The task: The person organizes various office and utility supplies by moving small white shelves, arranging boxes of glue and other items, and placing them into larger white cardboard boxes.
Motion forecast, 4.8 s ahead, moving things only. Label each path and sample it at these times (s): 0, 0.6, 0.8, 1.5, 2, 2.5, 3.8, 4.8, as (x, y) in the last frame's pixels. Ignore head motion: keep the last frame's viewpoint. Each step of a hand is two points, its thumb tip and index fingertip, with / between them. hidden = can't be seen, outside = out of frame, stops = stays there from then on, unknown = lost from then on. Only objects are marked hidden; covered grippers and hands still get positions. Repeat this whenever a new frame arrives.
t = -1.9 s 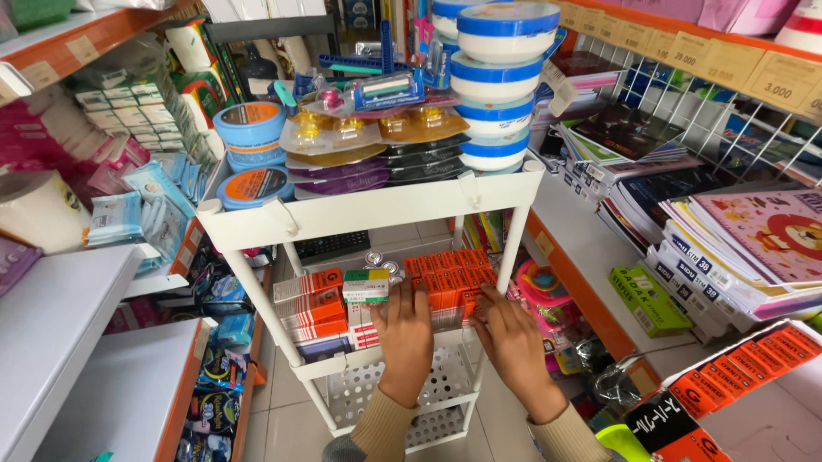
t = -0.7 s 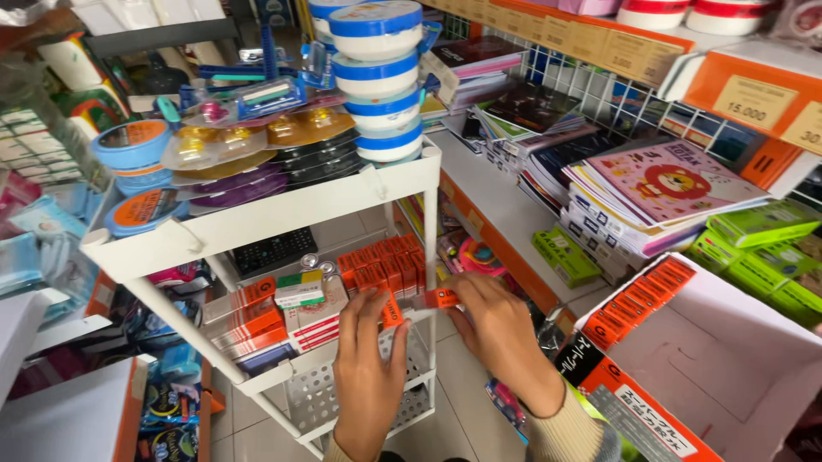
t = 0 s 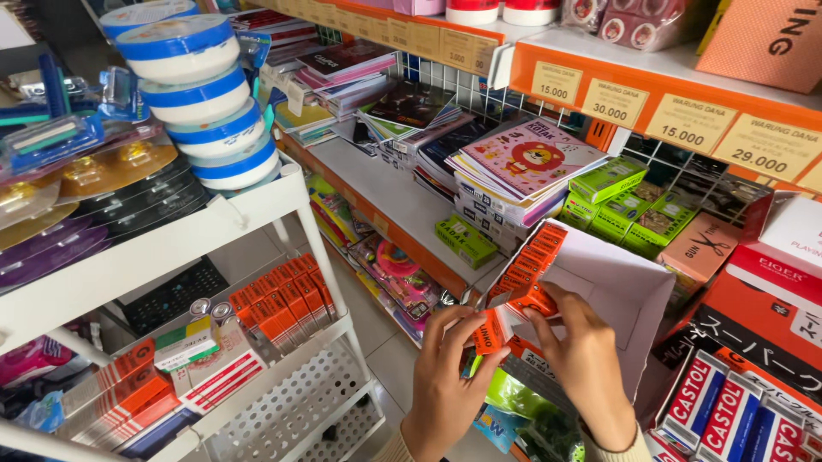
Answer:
open white and orange cardboard box: (584, 308) (584, 308) (584, 308) (576, 317) stops
small bunch of orange glue boxes: (492, 331) (472, 316) (478, 309) (497, 301) (507, 296) stops
small bunch of orange glue boxes: (530, 303) (505, 300) (507, 303) (608, 232) (587, 245) (579, 244) (553, 267) (553, 267)
small bunch of orange glue boxes: hidden hidden hidden hidden hidden hidden (262, 329) (261, 353)
small bunch of orange glue boxes: hidden hidden hidden hidden hidden hidden (280, 310) (296, 339)
left hand: (504, 347)/(484, 317) (486, 330)/(466, 301) (498, 324)/(478, 293) (561, 295)/(540, 253) (518, 312)/(504, 271) (515, 309)/(508, 269) (260, 341)/(249, 317) (279, 363)/(250, 337)
right hand: (532, 313)/(544, 286) (501, 312)/(496, 300) (506, 312)/(500, 300) (610, 249)/(617, 207) (589, 247)/(594, 231) (590, 251)/(592, 236) (286, 323)/(268, 310) (296, 360)/(291, 332)

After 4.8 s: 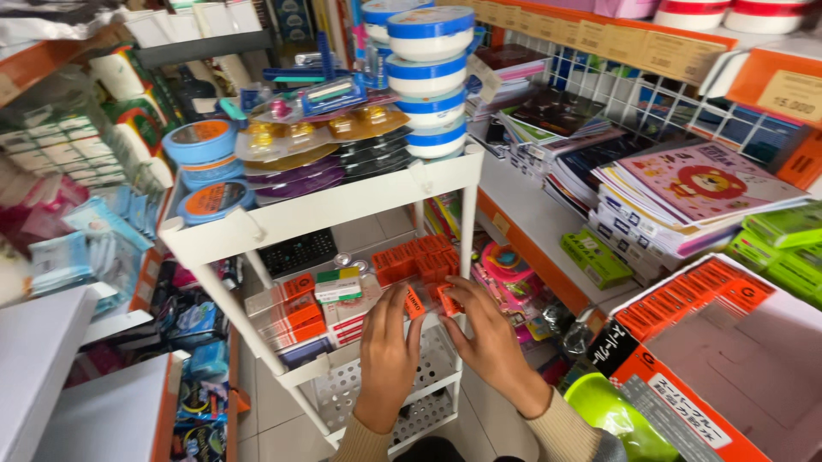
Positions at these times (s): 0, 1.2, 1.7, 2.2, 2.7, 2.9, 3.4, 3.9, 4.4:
small bunch of orange glue boxes: (412, 304) (736, 315) (744, 299) (750, 285) (752, 286) (751, 287) hidden hidden hidden
small bunch of orange glue boxes: (448, 299) (768, 294) (753, 292) (768, 290) (775, 292) (773, 291) (753, 298) (728, 306) (728, 306)
left hand: (424, 317)/(407, 287) (742, 335)/(751, 315) (743, 322)/(748, 299) (748, 309)/(739, 284) (747, 290)/(738, 282) (743, 295)/(741, 284) (632, 305)/(638, 289) (425, 299)/(418, 265) (441, 297)/(431, 278)
right hand: (441, 318)/(444, 292) (777, 301)/(786, 271) (757, 306)/(765, 289) (757, 298)/(762, 292) (761, 301)/(763, 296) (764, 300)/(765, 293) (717, 287)/(738, 266) (466, 300)/(458, 279) (443, 295)/(445, 281)

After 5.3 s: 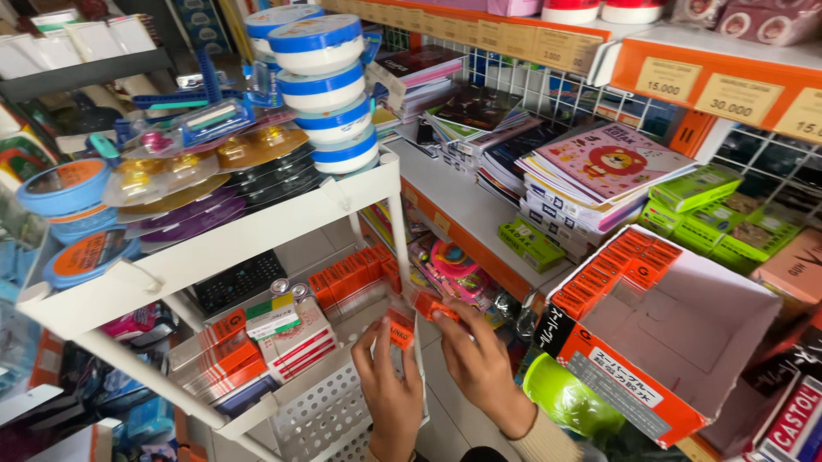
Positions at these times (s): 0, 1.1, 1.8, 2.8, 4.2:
small bunch of orange glue boxes: (399, 327) (634, 331) (646, 293) (646, 280) (641, 287)
small bunch of orange glue boxes: (430, 307) (661, 272) stops
left hand: (408, 344)/(390, 319) (631, 353)/(634, 328) (646, 313)/(645, 281) (640, 286)/(639, 250) (579, 296)/(599, 287)
right hand: (449, 329)/(438, 313) (676, 278)/(660, 251) (654, 282)/(650, 271) (669, 274)/(662, 259) (743, 295)/(733, 265)

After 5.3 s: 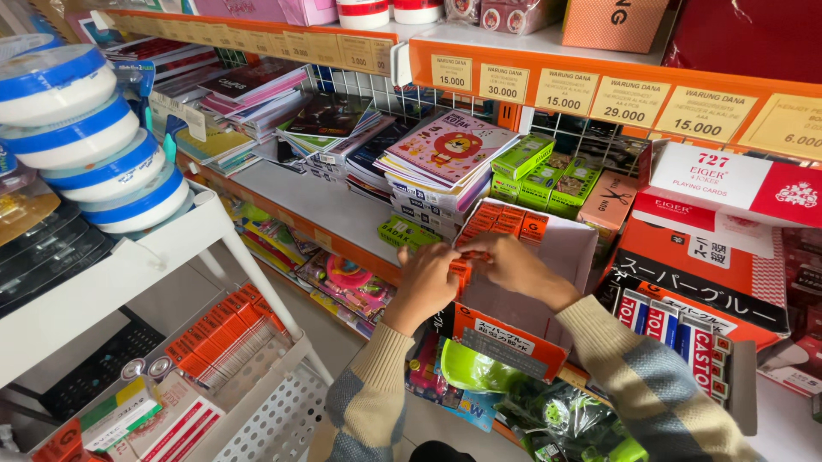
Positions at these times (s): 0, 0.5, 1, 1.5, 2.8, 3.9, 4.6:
small bunch of orange glue boxes: (462, 266) (467, 262) (470, 265) (539, 237) (542, 237) (526, 240) hidden
small bunch of orange glue boxes: hidden hidden hidden hidden hidden (488, 279) (519, 243)
left hand: (453, 276)/(461, 258) (447, 285)/(459, 276) (440, 285)/(450, 278) (470, 292)/(457, 275) (470, 291)/(456, 277) (488, 293)/(475, 241) (475, 290)/(475, 264)
right hand: (475, 258)/(461, 247) (483, 267)/(471, 256) (469, 273)/(463, 256) (544, 236)/(542, 220) (542, 250)/(540, 227) (483, 300)/(475, 280) (522, 252)/(524, 231)

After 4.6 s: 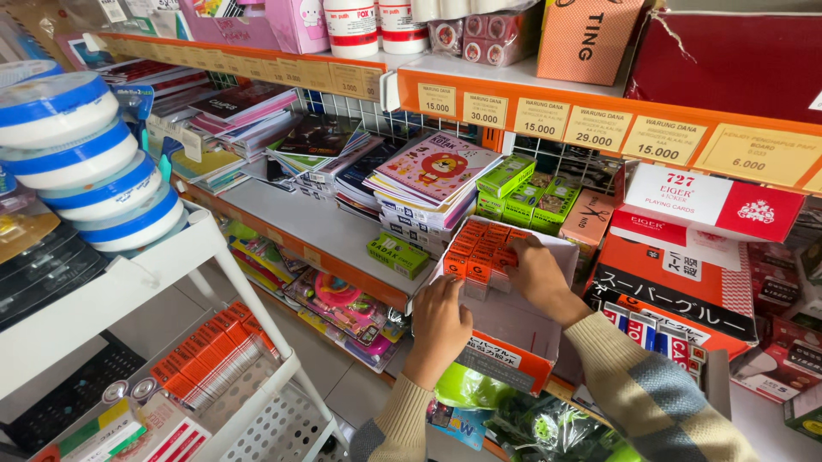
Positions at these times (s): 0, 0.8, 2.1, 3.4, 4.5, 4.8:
bunch of orange glue boxes: hidden (207, 342) (208, 342) (232, 334) (394, 346) (444, 336)
bunch of orange glue boxes: hidden (234, 335) (235, 350) (254, 408) (528, 286) (514, 276)
left hand: (463, 308)/(463, 282) (413, 336)/(411, 314) (227, 345)/(220, 312) (252, 345)/(234, 325) (383, 381)/(372, 342) (435, 372)/(424, 333)
right hand: (508, 270)/(509, 249) (489, 272)/(498, 256) (267, 365)/(245, 342) (288, 420)/(274, 406) (545, 302)/(547, 281) (513, 289)/(517, 269)

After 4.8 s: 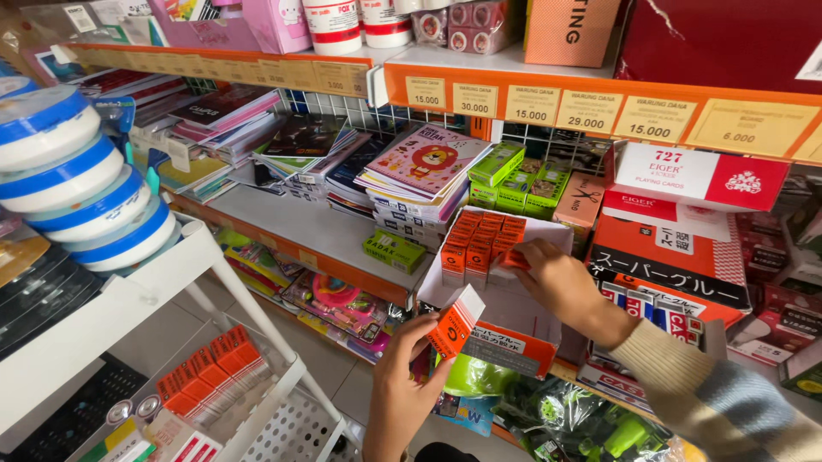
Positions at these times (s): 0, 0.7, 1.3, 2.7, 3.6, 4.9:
bunch of orange glue boxes: (456, 322) (445, 306) (479, 265) (443, 267) (544, 241) (512, 233)
bunch of orange glue boxes: (516, 259) (501, 261) (505, 257) (487, 248) hidden hidden
left hand: (449, 358)/(436, 321) (449, 332)/(430, 299) (485, 277)/(469, 257) (450, 279)/(430, 258) (560, 246)/(532, 229) (503, 260)/(511, 237)
right hand: (516, 272)/(519, 252) (502, 270)/(501, 253) (501, 270)/(506, 257) (457, 270)/(452, 219) (555, 258)/(536, 226) (538, 220)/(533, 215)

